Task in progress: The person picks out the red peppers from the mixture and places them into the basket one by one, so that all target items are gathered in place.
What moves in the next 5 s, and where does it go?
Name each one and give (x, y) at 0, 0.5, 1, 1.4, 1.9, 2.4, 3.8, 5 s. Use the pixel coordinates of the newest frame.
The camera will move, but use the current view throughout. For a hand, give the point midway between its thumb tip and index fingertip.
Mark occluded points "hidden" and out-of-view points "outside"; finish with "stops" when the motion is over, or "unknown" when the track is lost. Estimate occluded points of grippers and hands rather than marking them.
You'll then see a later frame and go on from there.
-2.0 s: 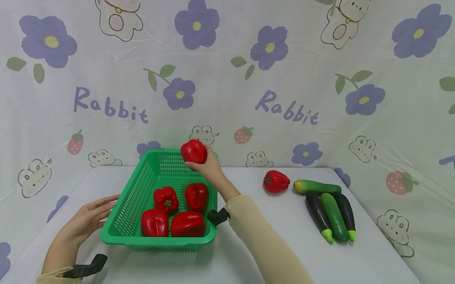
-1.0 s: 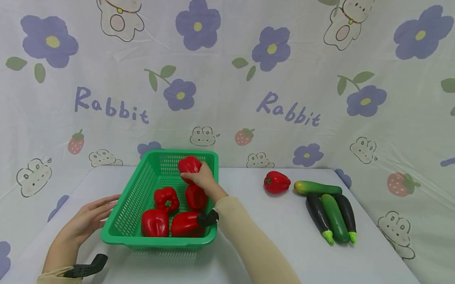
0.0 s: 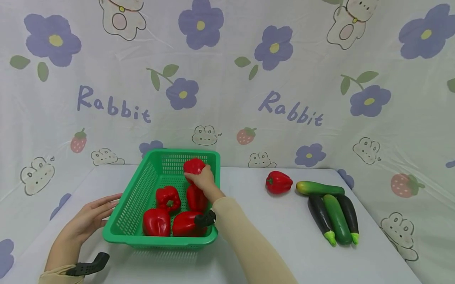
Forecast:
red bell pepper: (194, 169) (185, 180) stops
right hand: (203, 167) (195, 180) (193, 180) (196, 168) (200, 158) (211, 154) (260, 158) (283, 175)

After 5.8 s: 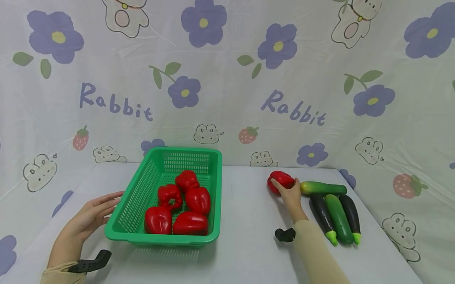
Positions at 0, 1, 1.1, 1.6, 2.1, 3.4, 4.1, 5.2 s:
red bell pepper: (281, 182) (275, 175) (274, 174) (263, 163) (247, 154) (197, 157) (180, 178) (177, 196)
right hand: (285, 176) (279, 169) (278, 167) (267, 158) (253, 149) (207, 151) (190, 172) (187, 188)

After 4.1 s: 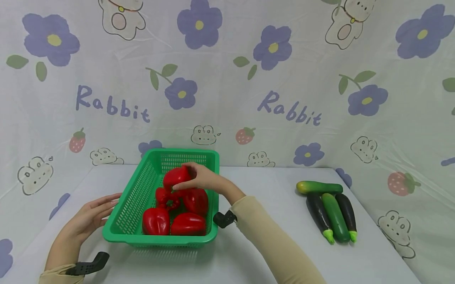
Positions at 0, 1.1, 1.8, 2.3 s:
red bell pepper: (178, 179) (174, 197) stops
right hand: (187, 172) (184, 189) (183, 185) (195, 164)

